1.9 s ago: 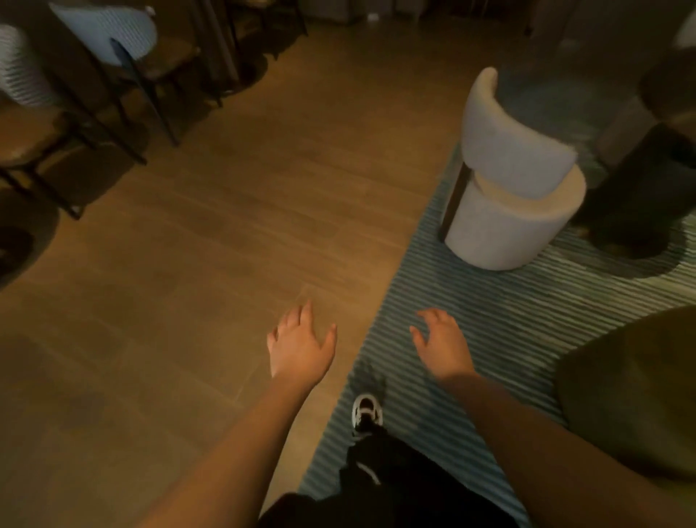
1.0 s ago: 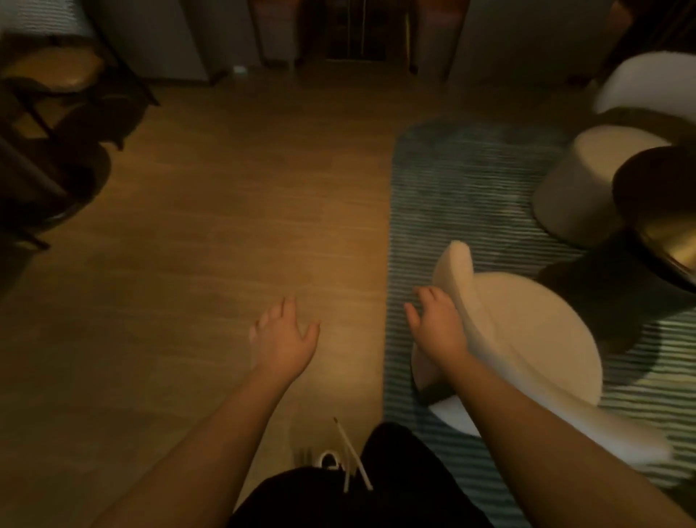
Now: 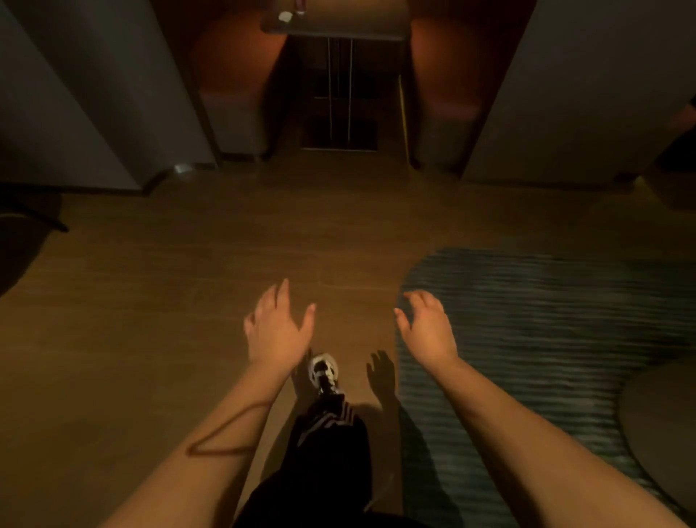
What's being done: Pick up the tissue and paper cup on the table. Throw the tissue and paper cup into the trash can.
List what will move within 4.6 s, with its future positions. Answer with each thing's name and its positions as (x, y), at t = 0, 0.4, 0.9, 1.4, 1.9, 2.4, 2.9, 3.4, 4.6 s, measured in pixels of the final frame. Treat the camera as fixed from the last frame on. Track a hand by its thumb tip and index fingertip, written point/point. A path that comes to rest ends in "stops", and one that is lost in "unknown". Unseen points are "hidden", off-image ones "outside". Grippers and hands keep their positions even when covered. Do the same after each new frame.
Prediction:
white folded tissue: (285, 16) (285, 16) (285, 16) (285, 16) (285, 16) (288, 20) (280, 12) (252, 20) (295, 163)
red paper cup: (299, 5) (299, 5) (299, 5) (299, 5) (299, 5) (300, 5) (296, 5) (259, 16) (227, 162)
left hand: (312, 302)/(284, 277) (306, 128)/(290, 118) (310, 43)/(296, 38) (298, 6)/(285, 2) (289, 7)/(279, 7) (291, 19)/(284, 19) (281, 8)/(278, 10) (252, 12)/(254, 17) (292, 158)/(295, 160)
right hand: (397, 309)/(404, 296) (369, 142)/(374, 139) (352, 55)/(355, 55) (334, 13)/(336, 13) (310, 6)/outside outside outside (264, 8)/outside (246, 144)/(209, 144)

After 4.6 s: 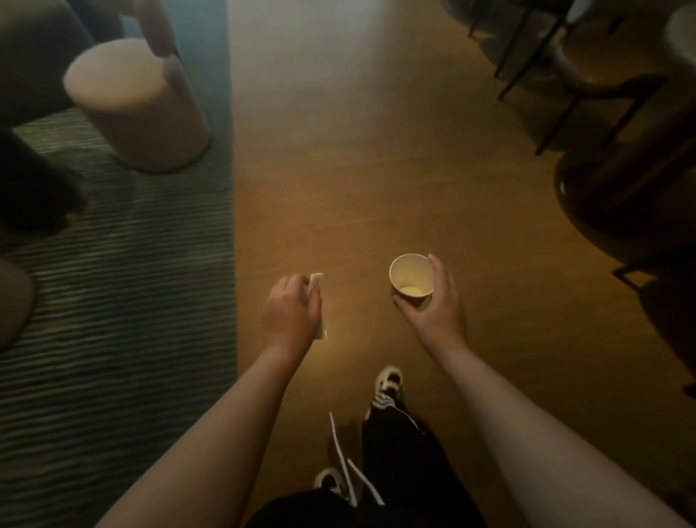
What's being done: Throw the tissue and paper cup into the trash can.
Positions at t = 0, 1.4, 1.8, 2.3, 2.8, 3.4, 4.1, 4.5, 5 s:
white folded tissue: (318, 299) outside outside outside outside outside outside outside outside
red paper cup: (412, 279) outside outside outside outside outside outside outside outside
left hand: (316, 286)/(313, 287) outside outside outside outside outside outside outside outside
right hand: (395, 294)/(429, 254) outside outside outside outside outside outside outside outside

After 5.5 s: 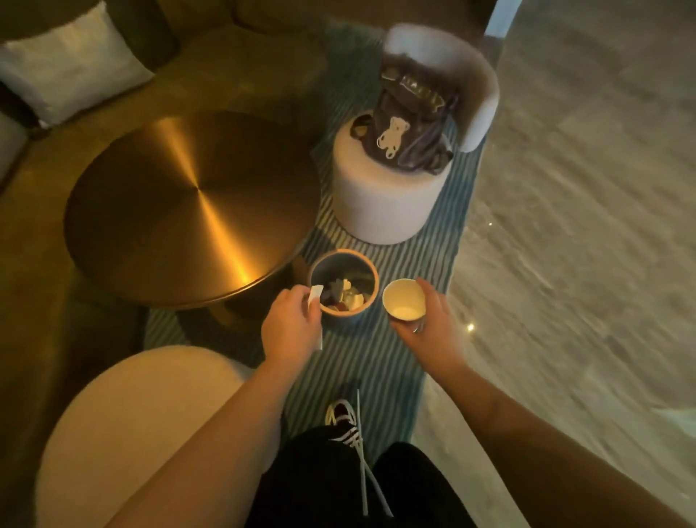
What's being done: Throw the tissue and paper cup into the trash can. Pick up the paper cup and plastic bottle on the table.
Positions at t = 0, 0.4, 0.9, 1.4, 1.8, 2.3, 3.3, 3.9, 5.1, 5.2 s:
white folded tissue: (316, 305) (329, 253) (348, 245) (348, 246) (349, 247) hidden hidden hidden hidden hidden
red paper cup: (405, 302) (389, 209) (370, 196) (347, 236) (339, 236) hidden hidden hidden hidden hidden
left hand: (316, 297)/(314, 298) (328, 241)/(324, 243) (347, 234)/(323, 235) (326, 268)/(302, 271) (316, 265)/(290, 277) (299, 366)/(272, 407) unknown
right hand: (390, 319)/(419, 278) (383, 225)/(390, 195) (370, 208)/(366, 191) (356, 246)/(345, 221) (349, 240)/(339, 219) (303, 323)/(269, 312) outside unknown

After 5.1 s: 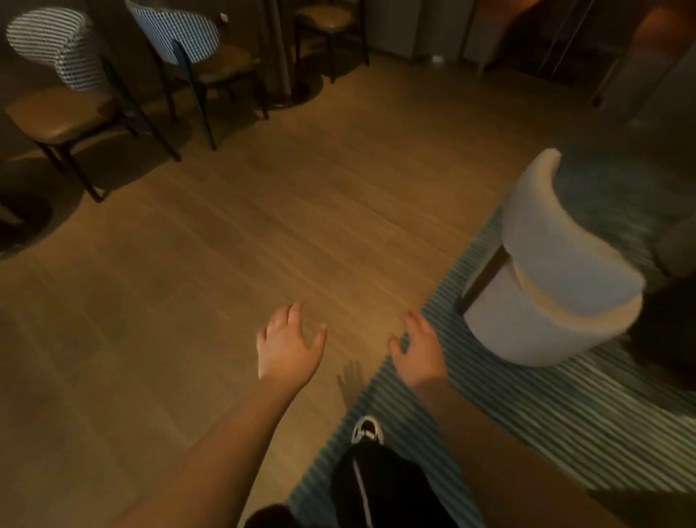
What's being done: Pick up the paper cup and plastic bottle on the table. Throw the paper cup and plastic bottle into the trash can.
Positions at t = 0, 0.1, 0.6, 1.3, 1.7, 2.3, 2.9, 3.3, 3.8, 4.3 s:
left hand: (322, 322)/(297, 299) (332, 267)/(307, 251) (343, 114)/(327, 109) (337, 21)/(325, 21) outside outside outside outside outside outside
right hand: (391, 333)/(400, 311) (400, 280)/(408, 264) (389, 121)/(396, 115) (366, 29)/(370, 27) outside outside outside outside outside outside

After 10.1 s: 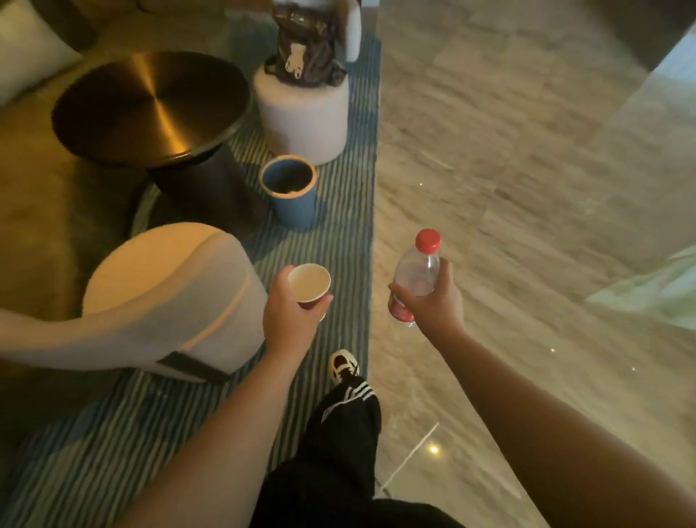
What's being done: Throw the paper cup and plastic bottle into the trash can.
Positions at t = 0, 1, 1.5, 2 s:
red paper cup: (309, 286) (288, 102) (285, 119) (294, 151)
clear plastic bottle with red cap: (414, 278) (321, 70) (300, 89) (292, 140)
left hand: (333, 294)/(297, 267) (301, 101)/(273, 102) (295, 118)/(273, 123) (299, 155)/(278, 160)
right hand: (392, 286)/(425, 259) (316, 77)/(317, 64) (300, 95)/(296, 87) (294, 145)/(288, 135)

